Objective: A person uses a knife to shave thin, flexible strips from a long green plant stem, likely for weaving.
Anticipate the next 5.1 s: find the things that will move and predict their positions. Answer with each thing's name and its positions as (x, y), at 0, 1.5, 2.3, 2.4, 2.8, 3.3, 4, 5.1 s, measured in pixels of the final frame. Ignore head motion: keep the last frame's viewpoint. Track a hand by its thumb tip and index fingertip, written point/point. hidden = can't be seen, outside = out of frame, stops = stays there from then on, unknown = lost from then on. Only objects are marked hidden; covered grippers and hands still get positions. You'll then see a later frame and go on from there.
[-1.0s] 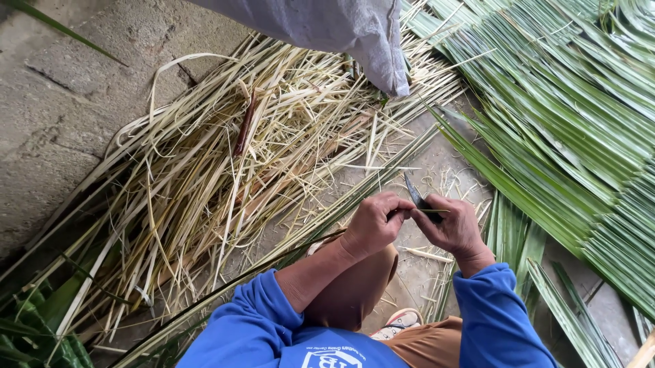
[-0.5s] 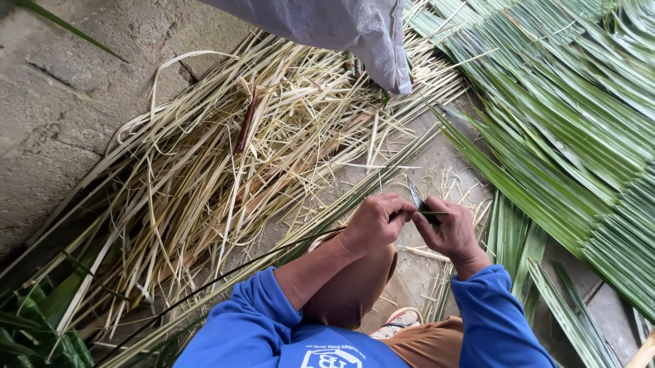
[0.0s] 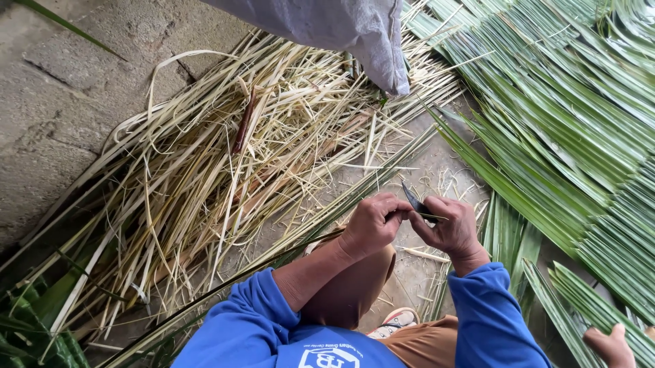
small knife with dark handle: (418, 203) (416, 226) hidden hidden hidden hidden hidden hidden
long thin green stem strip: (312, 240) (379, 207) (397, 240) (398, 240) (427, 226) (427, 218) (395, 233) (414, 226)
left hand: (405, 210)/(413, 213) (397, 195)/(406, 182) (450, 217)/(463, 207) (455, 220)/(468, 209) (455, 211)/(465, 203) (447, 202)/(457, 196) (464, 189)/(469, 199) (449, 150)/(443, 180)
right hand: (407, 211)/(430, 219) (401, 237)/(412, 232) (484, 212)/(482, 195) (486, 215)/(488, 199) (486, 212)/(490, 204) (475, 210)/(481, 207) (494, 215)/(498, 209) (466, 230)/(473, 229)

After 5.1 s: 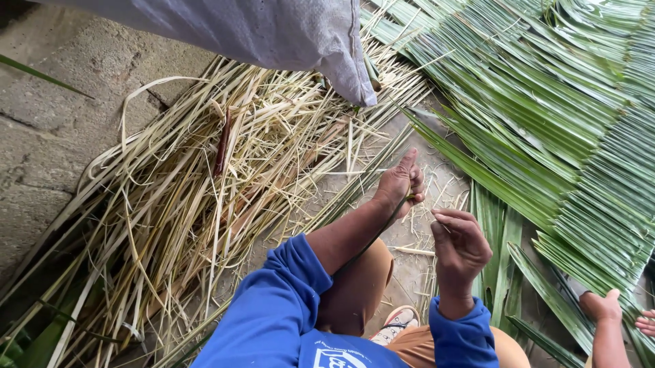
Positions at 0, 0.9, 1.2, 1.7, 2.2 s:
long thin green stem strip: (387, 224) (385, 226) (409, 210) (383, 224) (391, 236)
left hand: (411, 146)/(409, 175) (408, 134)/(414, 166) (435, 156)/(440, 188) (407, 139)/(410, 165) (415, 148)/(418, 178)
right hand: (434, 222)/(440, 220) (401, 217)/(407, 209) (421, 203)/(426, 198) (401, 209)/(404, 206) (415, 193)/(417, 194)

